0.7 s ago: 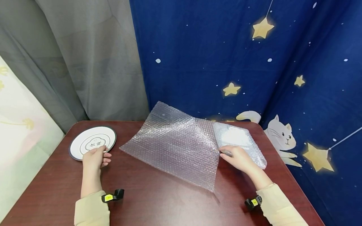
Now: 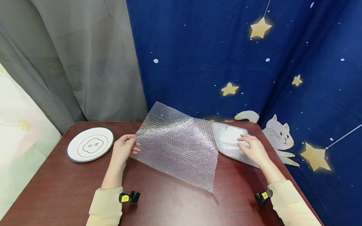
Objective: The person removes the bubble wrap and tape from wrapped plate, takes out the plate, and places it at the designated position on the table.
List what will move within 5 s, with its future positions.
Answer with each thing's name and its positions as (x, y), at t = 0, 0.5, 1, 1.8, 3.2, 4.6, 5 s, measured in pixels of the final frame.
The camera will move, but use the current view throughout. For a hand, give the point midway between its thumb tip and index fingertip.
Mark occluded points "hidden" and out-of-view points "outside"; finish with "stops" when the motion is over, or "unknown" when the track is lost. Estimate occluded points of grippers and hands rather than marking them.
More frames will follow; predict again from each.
left hand: (132, 138) (162, 137) (181, 138) (200, 141) (219, 152) (225, 153) (226, 153)
right hand: (236, 142) (246, 137) (250, 133) (250, 132) (247, 135) (250, 142) (252, 144)

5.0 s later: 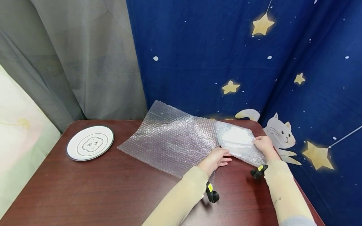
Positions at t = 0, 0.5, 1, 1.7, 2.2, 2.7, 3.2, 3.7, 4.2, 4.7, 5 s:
white plate with green lettered rim: (238, 138) (242, 137) (246, 136) (248, 136) (248, 136) (250, 135) (244, 135) (235, 134) (224, 135) (213, 135) (207, 134)
whitish bubble wrap sheet with tape: (239, 142) (243, 141) (248, 140) (251, 140) (250, 141) (253, 139) (248, 139) (238, 139) (227, 140) (216, 140) (209, 139)
left hand: (226, 152) (229, 150) (232, 148) (234, 144) (231, 142) (232, 141) (226, 142) (215, 143) (204, 143) (193, 143) (187, 142)

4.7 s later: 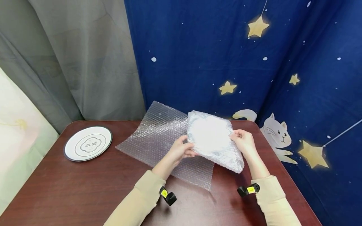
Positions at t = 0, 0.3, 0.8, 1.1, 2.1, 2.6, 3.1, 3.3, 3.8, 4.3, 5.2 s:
white plate with green lettered rim: (210, 135) (204, 134) (193, 134) (187, 135) (181, 137) (180, 137) stops
whitish bubble wrap sheet with tape: (213, 139) (207, 138) (195, 138) (190, 138) (182, 140) (182, 140) (182, 141) stops
left hand: (191, 142) (185, 142) (173, 141) (168, 142) (160, 143) (160, 145) stops
right hand: (229, 135) (222, 134) (211, 133) (205, 135) (196, 137) (195, 139) (194, 139) (194, 139) (194, 138) (193, 139) (192, 147)

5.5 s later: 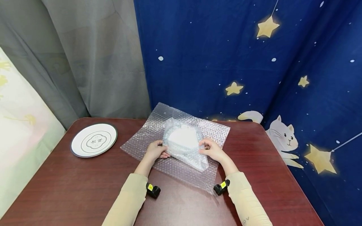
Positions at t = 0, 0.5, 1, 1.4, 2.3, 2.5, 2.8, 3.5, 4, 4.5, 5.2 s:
left hand: (162, 145) (162, 145) (162, 145) (162, 145) (162, 145) (162, 145) (162, 144) (164, 142) (172, 145) (170, 144) (162, 140)

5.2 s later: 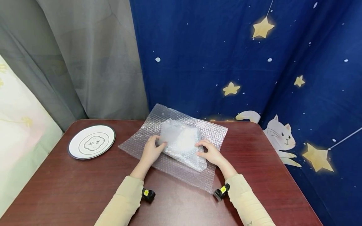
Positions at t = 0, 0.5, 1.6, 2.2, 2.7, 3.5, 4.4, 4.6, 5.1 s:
whitish bubble wrap sheet with tape: (182, 143) (181, 143) (177, 142) (177, 143) (177, 144) (176, 144) (176, 147) (176, 150) (175, 151)
left hand: (160, 141) (154, 141) (142, 141) (140, 134) (141, 132) (135, 138) (131, 146) (132, 147) (129, 150)
right hand: (193, 150) (194, 148) (193, 154) (191, 156) (191, 157) (195, 153) (205, 149) (208, 149) (213, 149)

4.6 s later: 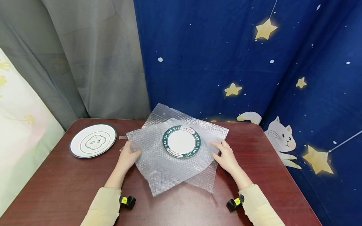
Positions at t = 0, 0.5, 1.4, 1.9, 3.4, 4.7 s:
left hand: (133, 147) (130, 149) (126, 154) (124, 151) (154, 140) (161, 144)

